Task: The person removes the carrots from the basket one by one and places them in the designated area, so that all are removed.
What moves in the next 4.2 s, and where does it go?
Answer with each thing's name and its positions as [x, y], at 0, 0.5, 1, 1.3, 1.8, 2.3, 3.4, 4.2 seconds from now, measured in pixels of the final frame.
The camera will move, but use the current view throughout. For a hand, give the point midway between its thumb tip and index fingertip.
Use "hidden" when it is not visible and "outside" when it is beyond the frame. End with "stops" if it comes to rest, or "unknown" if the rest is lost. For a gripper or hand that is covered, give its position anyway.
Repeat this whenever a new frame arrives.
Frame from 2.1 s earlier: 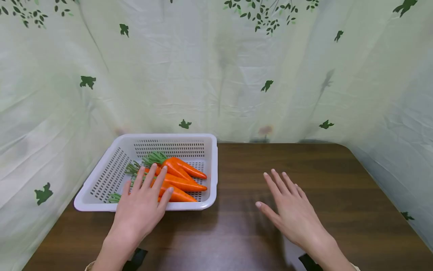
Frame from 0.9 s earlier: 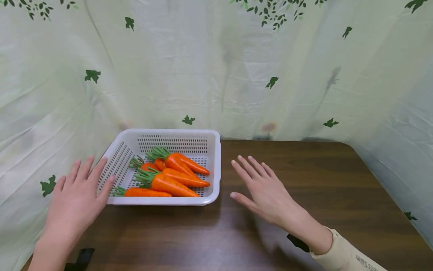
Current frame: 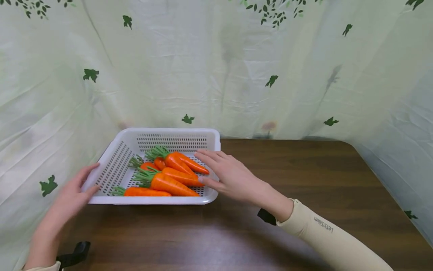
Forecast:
orange carrot with green top: [170, 185] [170, 185] [170, 185] [170, 185] [171, 182] [172, 181] [173, 178] [182, 157]
right hand: [190, 167] [172, 172] [164, 177] [161, 180] [157, 181] [158, 181] [158, 176] [169, 150]

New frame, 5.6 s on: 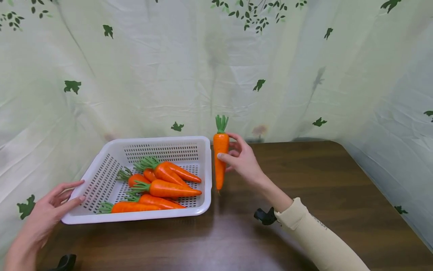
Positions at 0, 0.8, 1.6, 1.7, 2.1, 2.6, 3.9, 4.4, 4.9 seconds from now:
orange carrot with green top: [221, 157] [240, 162] [240, 173] [239, 174] [237, 173] [236, 173] stops
right hand: [215, 144] [233, 152] [231, 164] [230, 164] [228, 165] [227, 164] [213, 156] [191, 160] [171, 170]

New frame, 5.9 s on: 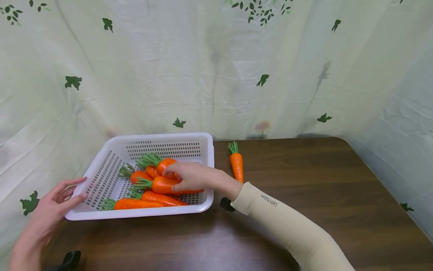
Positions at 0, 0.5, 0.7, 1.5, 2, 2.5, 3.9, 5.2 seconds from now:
orange carrot with green top: [172, 186] [171, 186] [172, 186] [168, 190] [163, 179] [165, 162] [205, 145] [244, 156]
right hand: [162, 183] [160, 183] [160, 183] [150, 192] [145, 178] [149, 154] [197, 129] [235, 143]

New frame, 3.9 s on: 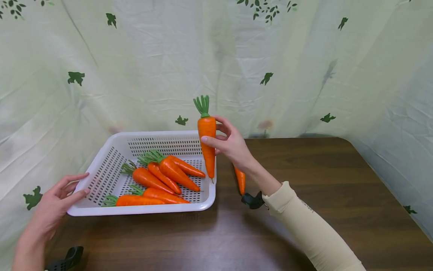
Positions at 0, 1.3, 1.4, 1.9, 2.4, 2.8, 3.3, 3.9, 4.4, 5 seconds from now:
orange carrot with green top: [208, 143] [247, 155] [248, 156] [253, 163] [253, 169] [253, 170] [253, 169] stops
right hand: [200, 127] [238, 141] [239, 143] [244, 151] [246, 157] [246, 158] [246, 157] [249, 156] [241, 152] [217, 153]

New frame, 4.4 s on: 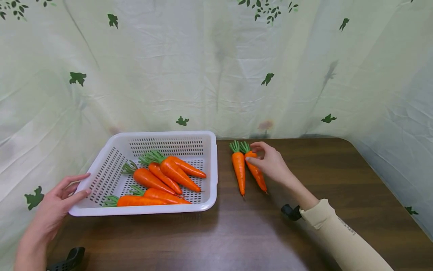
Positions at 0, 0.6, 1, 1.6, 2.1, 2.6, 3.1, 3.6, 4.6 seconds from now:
orange carrot with green top: [178, 173] [178, 173] [178, 173] [178, 173] [178, 173] [178, 173] [177, 175] [176, 177] [170, 154]
right hand: [242, 153] [218, 154] [199, 158] [177, 165] [170, 163] [165, 163] [164, 167] [161, 173] [159, 144]

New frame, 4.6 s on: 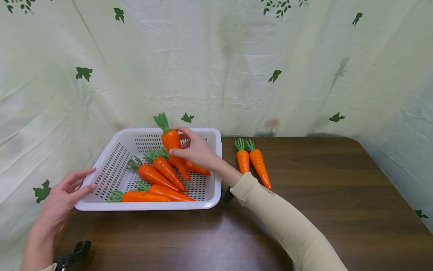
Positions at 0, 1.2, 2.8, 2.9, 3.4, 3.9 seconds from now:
orange carrot with green top: [175, 151] [193, 144] [250, 155] [254, 156] [269, 159] [276, 164]
right hand: [164, 141] [185, 129] [240, 142] [243, 143] [259, 146] [266, 151]

